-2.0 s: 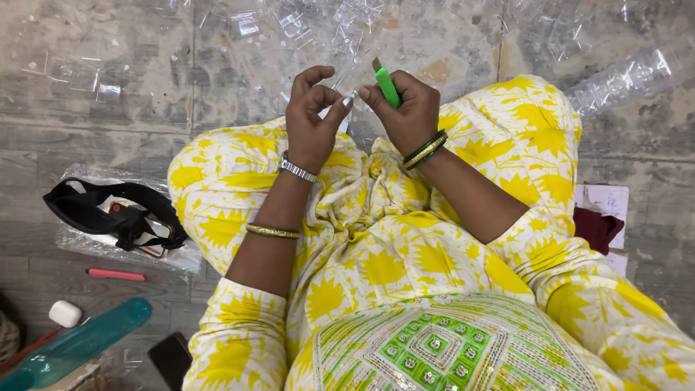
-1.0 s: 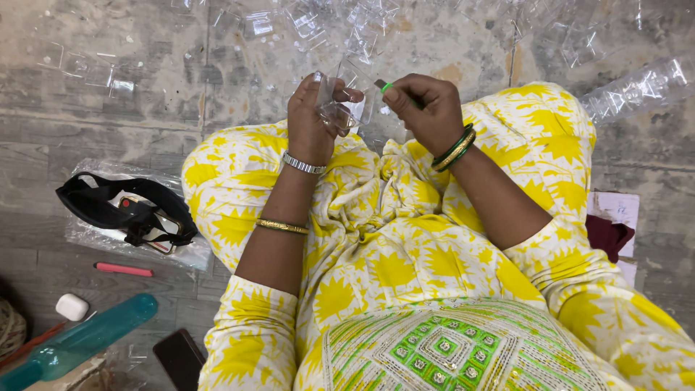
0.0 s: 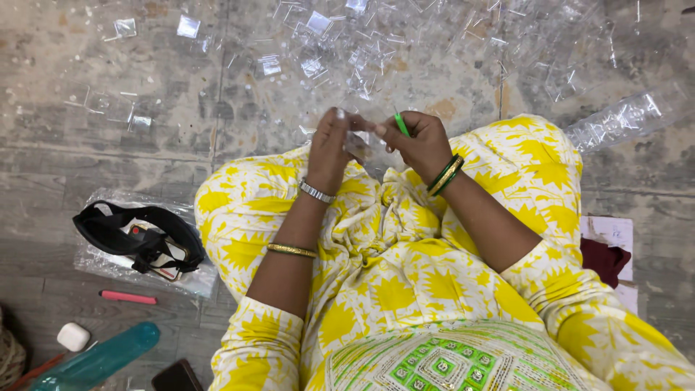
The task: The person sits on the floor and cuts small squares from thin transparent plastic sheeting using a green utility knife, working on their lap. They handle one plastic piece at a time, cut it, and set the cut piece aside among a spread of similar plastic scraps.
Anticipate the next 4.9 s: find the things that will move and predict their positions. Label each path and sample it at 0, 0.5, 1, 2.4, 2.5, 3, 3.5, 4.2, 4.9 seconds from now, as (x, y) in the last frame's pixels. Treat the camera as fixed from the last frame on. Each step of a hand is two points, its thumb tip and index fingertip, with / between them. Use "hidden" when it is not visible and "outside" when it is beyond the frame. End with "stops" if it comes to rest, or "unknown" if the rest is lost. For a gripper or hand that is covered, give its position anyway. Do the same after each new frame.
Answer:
green utility knife: (403, 127) (396, 136) (377, 135) (382, 137) (384, 139) (391, 141) (371, 140) (398, 114) (357, 150)
small clear plastic piece: (361, 139) (346, 138) (337, 127) (337, 140) (333, 134) (347, 155) (326, 132) hidden hidden
left hand: (339, 113)/(354, 117) (325, 114)/(343, 123) (308, 113)/(330, 117) (306, 115)/(328, 121) (301, 114)/(324, 122) (330, 118)/(350, 141) (294, 111)/(315, 126) (304, 112)/(316, 108) (285, 115)/(280, 113)
right hand: (382, 131)/(382, 135) (372, 137)/(385, 151) (375, 128)/(378, 134) (362, 140)/(369, 156) (359, 139)/(377, 148) (373, 141)/(378, 142) (364, 136)/(368, 150) (382, 119)/(385, 122) (357, 151)/(347, 135)

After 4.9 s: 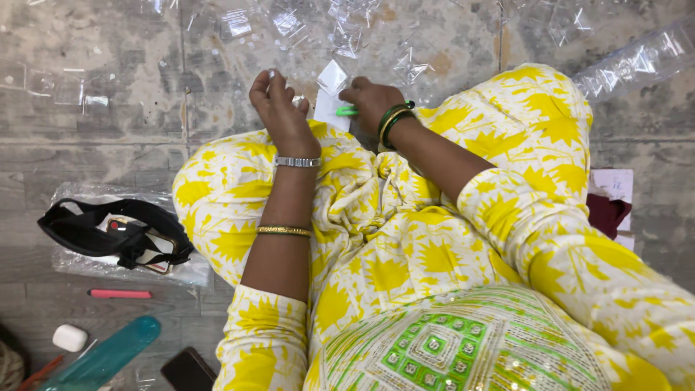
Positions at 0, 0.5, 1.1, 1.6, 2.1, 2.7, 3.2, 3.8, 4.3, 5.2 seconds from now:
green utility knife: (354, 111) (378, 104) (388, 105) (387, 109) (383, 109) (386, 110) (404, 80) (380, 99) (373, 106) (378, 110)
small clear plastic piece: (333, 79) (338, 92) (347, 100) (337, 95) (328, 94) (339, 94) (332, 82) (327, 78) (329, 75) (339, 76)
left hand: (274, 75)/(269, 73) (297, 60)/(328, 67) (324, 72)/(338, 64) (340, 70)/(327, 58) (325, 71)/(314, 61) (317, 70)/(319, 58) (288, 64)/(316, 55) (294, 64)/(308, 53) (299, 65)/(307, 52) (320, 63)/(317, 52)
right hand: (354, 112)/(343, 95) (364, 115)/(351, 104) (361, 105)/(361, 107) (354, 110)/(360, 105) (354, 105)/(355, 107) (362, 101)/(364, 107) (369, 89)/(375, 89) (354, 108)/(372, 102) (347, 107)/(374, 114) (344, 125)/(362, 88)

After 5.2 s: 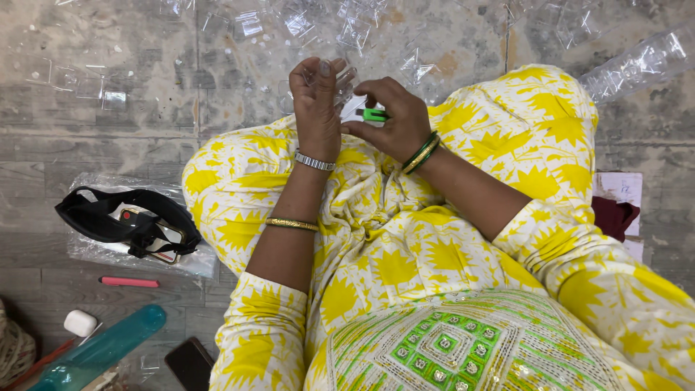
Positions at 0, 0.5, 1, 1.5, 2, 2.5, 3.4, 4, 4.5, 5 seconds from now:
green utility knife: (377, 115) (401, 97) (393, 95) (398, 100) (392, 102) (392, 104) (364, 102) (358, 109) (402, 71) (401, 68)
small clear plastic piece: (339, 81) (362, 85) (350, 84) (340, 81) (337, 87) (334, 84) (326, 88) (329, 112) hidden hidden
left hand: (320, 69)/(318, 58) (347, 74)/(341, 59) (358, 91)/(341, 64) (366, 90)/(331, 55) (359, 88)/(329, 61) (361, 92)/(331, 59) (319, 80)/(306, 64) (294, 87)/(319, 88) (295, 85)/(292, 80) (307, 88)/(290, 76)
right hand: (344, 129)/(361, 93) (378, 99)/(371, 95) (370, 101)/(362, 102) (366, 103)/(366, 94) (364, 101)/(368, 100) (369, 97)/(367, 106) (345, 109)/(367, 113) (337, 112)/(353, 115) (400, 66)/(400, 69) (410, 65)/(408, 65)

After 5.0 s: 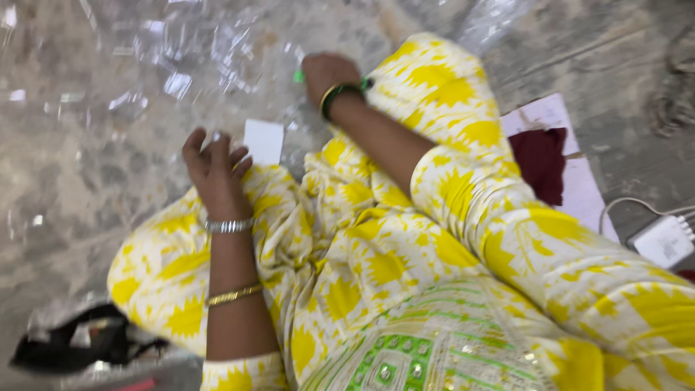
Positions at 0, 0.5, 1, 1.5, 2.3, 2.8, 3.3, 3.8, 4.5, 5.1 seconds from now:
green utility knife: (309, 78) (299, 76) (256, 89) (266, 103) (284, 129) (298, 123) (281, 100) (280, 132) (267, 120) (277, 105)
small clear plastic piece: hidden hidden hidden hidden (232, 134) (257, 115) (242, 129) (254, 132) stops
left hand: (219, 137)/(202, 131) (208, 133)/(196, 128) (194, 133)/(183, 131) (265, 125)/(225, 98) (248, 152)/(228, 112) (275, 139)/(255, 106) (212, 133)/(230, 108) (218, 125)/(255, 108) (207, 120)/(252, 106) (215, 117)/(258, 105)
right hand: (316, 72)/(315, 72) (301, 71)/(282, 47) (238, 91)/(230, 82) unknown

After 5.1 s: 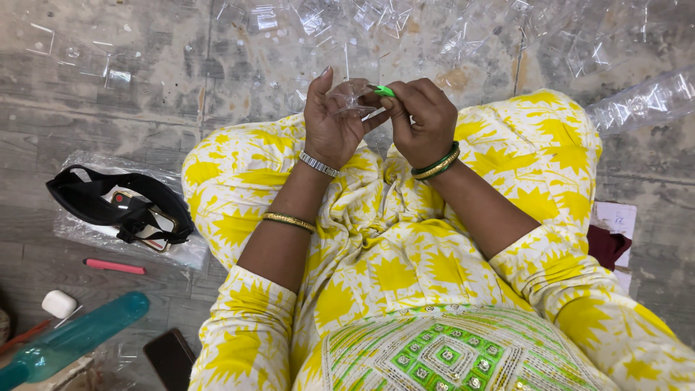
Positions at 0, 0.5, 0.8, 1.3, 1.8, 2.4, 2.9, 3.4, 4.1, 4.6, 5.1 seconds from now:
green utility knife: (387, 92) (378, 102) (418, 86) (459, 70) (443, 80) (420, 84) (468, 40) (459, 27) (436, 65) (421, 104) (413, 93)
small clear plastic piece: (351, 100) (354, 103) (373, 95) (417, 65) hidden hidden hidden hidden hidden hidden hidden
left hand: (324, 74)/(365, 84) (334, 73)/(369, 88) (363, 79)/(372, 79) (403, 82)/(403, 56) (379, 99)/(370, 52) (347, 113)/(338, 75) (340, 103)/(326, 80) (360, 96)/(342, 68) (360, 70)/(368, 64) (366, 83)/(390, 79) (359, 82)/(363, 74)
right hand: (388, 96)/(388, 87) (382, 106)/(379, 95) (399, 83)/(411, 72) (438, 63)/(441, 76) (414, 83)/(426, 81) (399, 95)/(419, 59) (451, 56)/(484, 12) (455, 29)/outside (414, 63)/(411, 67) (400, 95)/(400, 103) (388, 102)/(409, 56)

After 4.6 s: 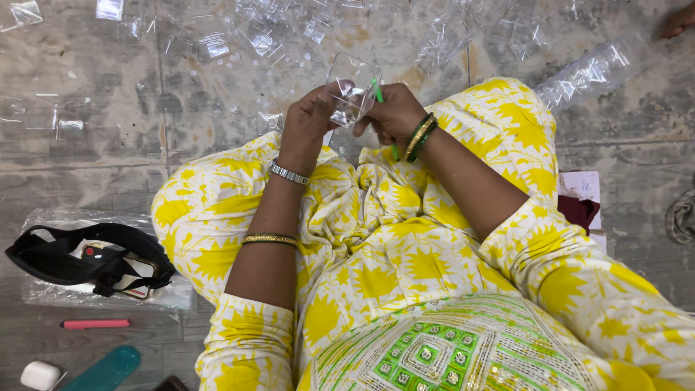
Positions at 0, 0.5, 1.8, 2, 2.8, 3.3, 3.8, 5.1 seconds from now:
green utility knife: (382, 106) (372, 97) (358, 102) (348, 106) (336, 116) (375, 114) (364, 128) (478, 33)
small clear plastic piece: hidden hidden hidden (306, 111) (311, 141) (332, 115) (331, 111) (463, 14)
small white card: (326, 134) hidden (322, 129) (352, 144) stops
left hand: (325, 95)/(348, 87) (318, 94)/(321, 86) (296, 96)/(284, 80) (296, 104)/(292, 94) (310, 138)/(317, 130) (310, 122)/(314, 122) (306, 115)/(310, 123) (299, 110)/(303, 108)
right hand: (360, 101)/(362, 108) (350, 109)/(362, 62) (342, 99)/(349, 78) (333, 110)/(336, 98) (318, 122)/(328, 131) (346, 132)/(350, 81) (339, 139)/(339, 79) (447, 34)/outside

